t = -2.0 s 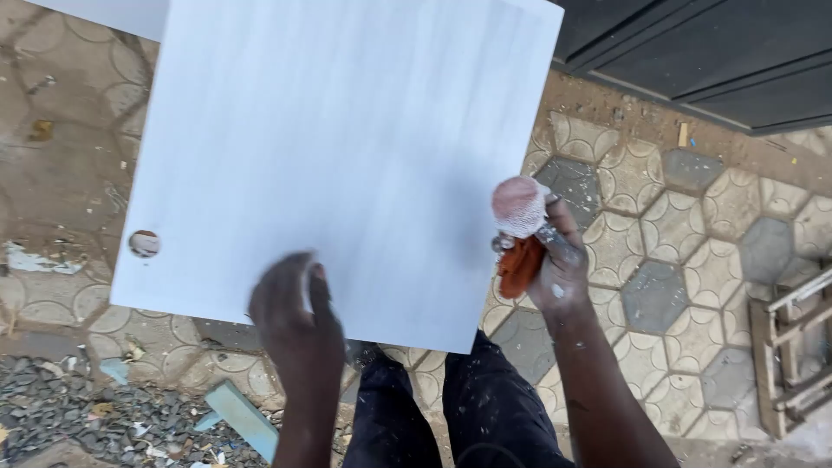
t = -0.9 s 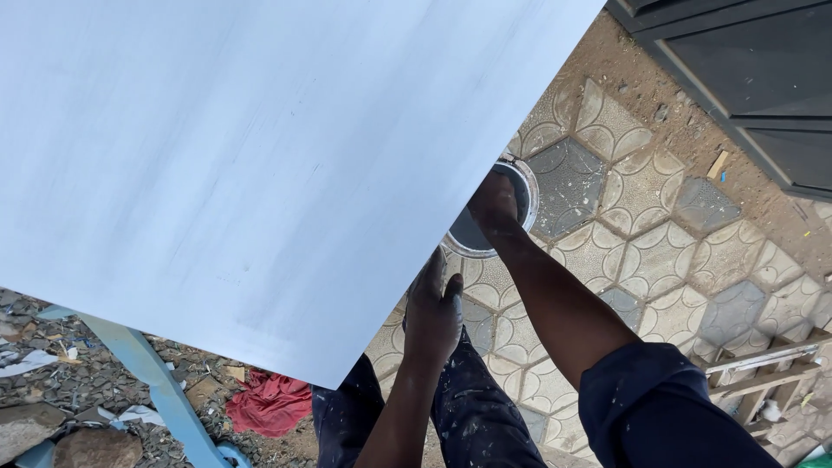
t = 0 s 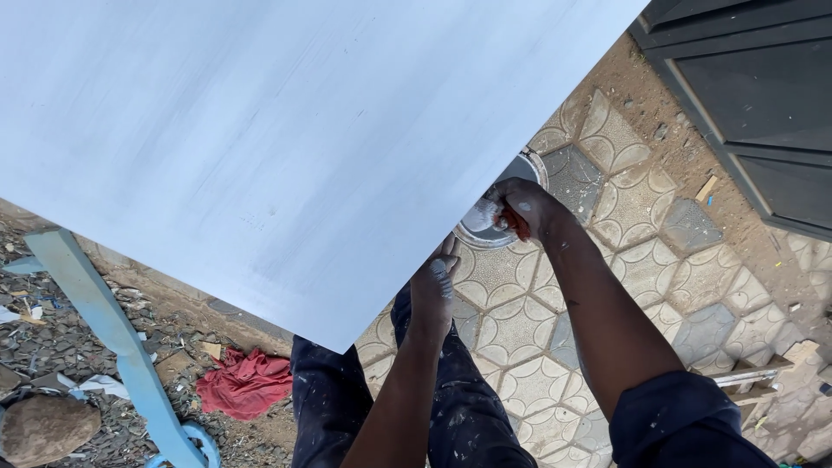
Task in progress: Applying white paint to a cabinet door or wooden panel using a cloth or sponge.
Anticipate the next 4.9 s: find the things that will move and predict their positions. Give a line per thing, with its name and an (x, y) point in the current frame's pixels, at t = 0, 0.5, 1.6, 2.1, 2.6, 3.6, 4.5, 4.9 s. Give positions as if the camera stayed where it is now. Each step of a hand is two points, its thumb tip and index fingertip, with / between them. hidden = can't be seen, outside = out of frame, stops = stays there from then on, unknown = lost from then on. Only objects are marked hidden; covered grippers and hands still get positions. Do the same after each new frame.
paint-soaked orange cloth pad: (494, 214) (576, 223) outside (248, 448) (436, 167) (501, 9) (598, 457) outside
left hand: (453, 258)/(445, 226) (463, 387)/(463, 394) (308, 42)/outside (306, 64)/outside (303, 44)/outside (318, 42)/outside (308, 0)/outside outside
right hand: (495, 198)/(497, 204) (601, 224)/(572, 186) outside (246, 451)/(262, 460) (466, 191)/(465, 204) (526, 12)/(522, 49) (652, 467)/(613, 393) outside

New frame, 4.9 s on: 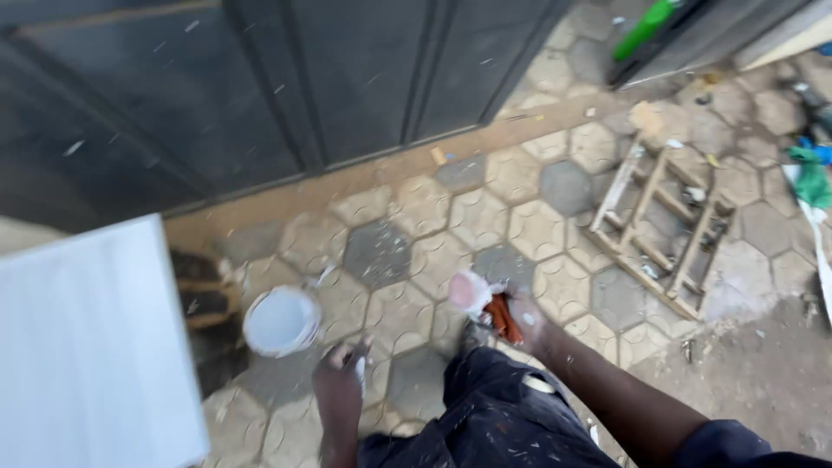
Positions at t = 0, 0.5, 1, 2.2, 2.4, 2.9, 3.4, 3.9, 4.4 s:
paint-soaked orange cloth pad: (480, 300) (722, 134) (724, 29) outside (672, 17) outside outside outside (687, 94)
green plastic jerrycan: (645, 29) (645, 29) (645, 29) (645, 29) (643, 33) outside outside (700, 12) (659, 164)
white screw cap: hidden hidden outside outside outside outside outside outside (757, 97)
left hand: (367, 340)/(371, 362) (641, 147)/(632, 161) (699, 13)/(694, 21) outside outside outside outside (722, 2)/outside (703, 155)/(684, 132)
right hand: (497, 290)/(481, 299) (739, 130)/(720, 124) (733, 23)/(726, 27) outside (670, 11)/(667, 20) outside outside outside (693, 103)/(710, 117)

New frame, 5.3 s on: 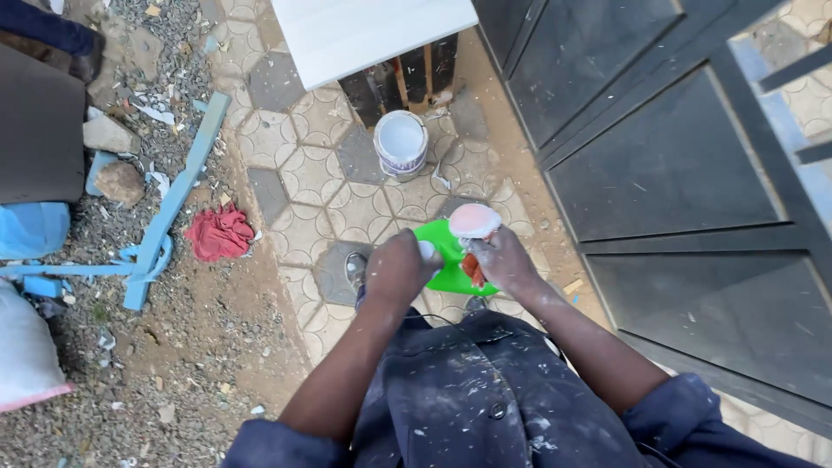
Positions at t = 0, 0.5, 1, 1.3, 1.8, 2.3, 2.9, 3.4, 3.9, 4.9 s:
paint-soaked orange cloth pad: (474, 231) (409, 150) (408, 121) (420, 138) (416, 138) (375, 121) (361, 121) (361, 124) (375, 123) (384, 128)
green plastic jerrycan: (452, 260) (388, 169) (392, 136) (419, 147) (415, 147) (388, 126) (368, 131) (371, 134) (383, 135) (391, 140)
white screw cap: (425, 251) (376, 151) hidden hidden hidden hidden hidden hidden hidden (376, 94)
left hand: (439, 258)/(412, 250) (372, 166)/(379, 147) (378, 116)/(373, 126) (388, 134)/(386, 142) (390, 127)/(395, 121) (365, 102)/(367, 106) (346, 86)/(352, 89) (349, 95)/(355, 99) (359, 88)/(366, 93) (366, 93)/(371, 95)
right hand: (461, 246)/(458, 266) (399, 154)/(393, 168) (397, 132)/(405, 125) (421, 146)/(426, 141) (416, 148)/(422, 146) (373, 129)/(383, 127) (356, 130)/(367, 127) (360, 132)/(368, 126) (372, 131)/(381, 129) (380, 135)/(392, 134)

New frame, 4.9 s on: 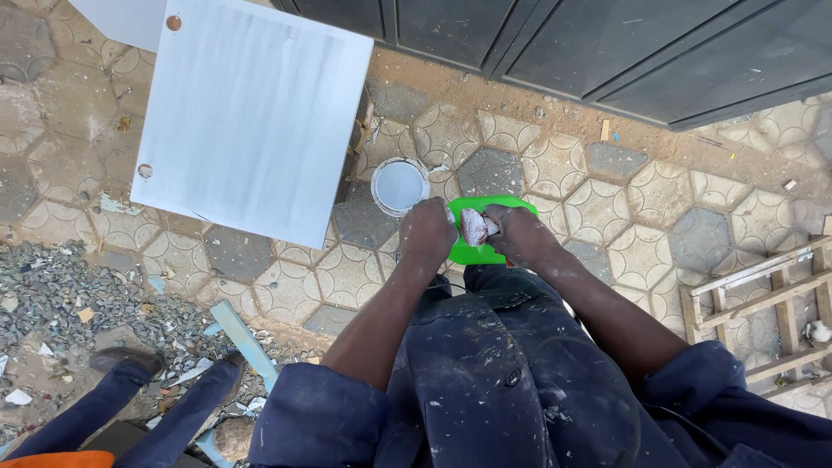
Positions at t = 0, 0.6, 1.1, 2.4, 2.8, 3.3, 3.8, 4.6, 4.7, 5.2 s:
paint-soaked orange cloth pad: (476, 227) (472, 237) (473, 239) (513, 225) (457, 218) (424, 197) (415, 194) (422, 199) (422, 198) (471, 195)
green plastic jerrycan: (489, 229) (484, 233) (482, 236) (508, 230) (468, 233) (460, 222) (457, 220) (466, 226) (467, 226) (480, 215)
white screw cap: (450, 216) (452, 225) (452, 229) (436, 223) (418, 249) (404, 243) (399, 245) (411, 245) (413, 244) (447, 205)
left hand: (441, 224)/(438, 218) (445, 231)/(444, 223) (444, 234)/(443, 228) (432, 222)/(430, 225) (417, 249)/(418, 256) (398, 244)/(400, 250) (394, 246)/(395, 251) (406, 246)/(407, 250) (408, 246)/(408, 249) (443, 205)/(442, 208)
right hand: (486, 238)/(484, 224) (490, 248)/(479, 230) (490, 248)/(479, 232) (517, 240)/(515, 220) (462, 227)/(459, 215) (425, 207)/(430, 197) (417, 200)/(423, 192) (421, 208)/(428, 206) (422, 208)/(429, 206) (471, 202)/(473, 201)

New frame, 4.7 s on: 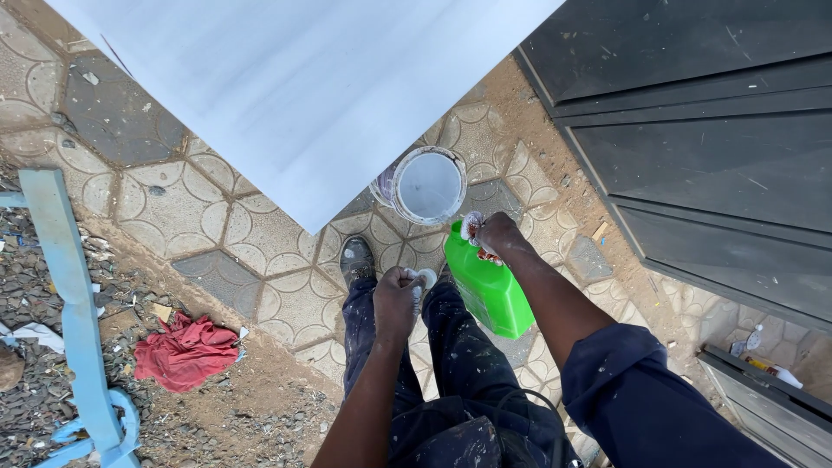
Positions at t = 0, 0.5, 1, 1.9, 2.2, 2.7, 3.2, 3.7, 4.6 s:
paint-soaked orange cloth pad: (474, 230) (521, 254) (558, 229) (567, 222) (565, 223) (578, 237) (476, 237) (389, 172) (449, 211)
green plastic jerrycan: (489, 283) (495, 272) (518, 223) (525, 216) (529, 226) stops
white screw cap: (426, 278) (493, 255) hidden hidden hidden hidden (552, 215) stops
open purple can of white paint: (428, 186) (428, 186) (428, 186) (428, 186) (428, 186) (428, 186) (428, 186) (430, 184) (489, 226)
left hand: (419, 277)/(415, 279) (492, 252)/(484, 253) (544, 209)/(541, 206) (557, 209)/(548, 208) (552, 204)/(541, 207) (568, 216)/(574, 212) (489, 238)/(488, 239) (402, 181)/(400, 177) (466, 223)/(463, 210)
right hand: (470, 244)/(473, 242) (520, 266)/(516, 261) (549, 228)/(551, 238) (558, 216)/(556, 223) (557, 213)/(552, 223) (574, 231)/(570, 233) (479, 251)/(477, 242) (440, 216)/(441, 198) (505, 270)/(510, 244)

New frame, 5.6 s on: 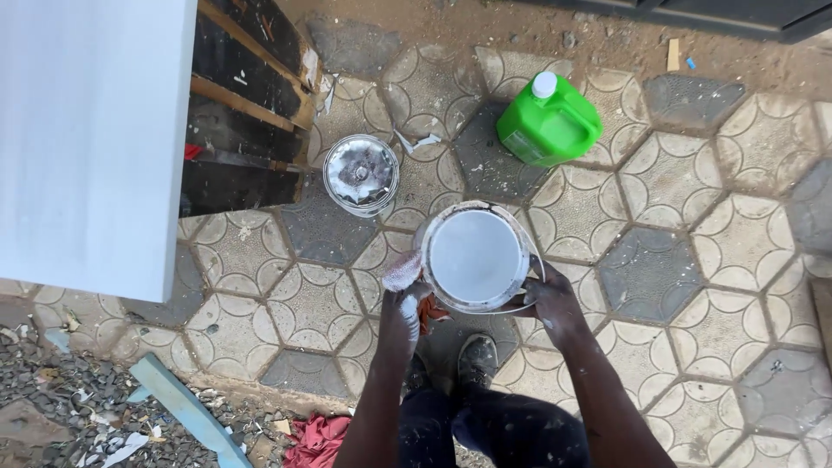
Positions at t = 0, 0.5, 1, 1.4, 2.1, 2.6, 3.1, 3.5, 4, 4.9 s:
paint-soaked orange cloth pad: (408, 278) (413, 235) (399, 210) (413, 204) (400, 215) (399, 221) (377, 211) (385, 206) (389, 211) (399, 209)
open purple can of white paint: (474, 257) (463, 219) (454, 201) (466, 201) (454, 207) (452, 218) (434, 215) (441, 212) (445, 213) (455, 213)
left hand: (432, 277)/(442, 292) (430, 239)/(426, 224) (418, 223)/(415, 198) (417, 215)/(416, 197) (419, 224)/(418, 202) (414, 230)/(419, 224) (391, 215)/(392, 227) (396, 213)/(396, 217) (401, 221)/(403, 230) (406, 218)/(406, 223)
right hand: (526, 292)/(521, 254) (505, 239)/(504, 214) (498, 208)/(496, 195) (510, 208)/(507, 194) (491, 214)/(496, 197) (497, 217)/(499, 204) (478, 215)/(476, 209) (487, 213)/(486, 199) (492, 213)/(491, 199) (498, 217)/(497, 203)

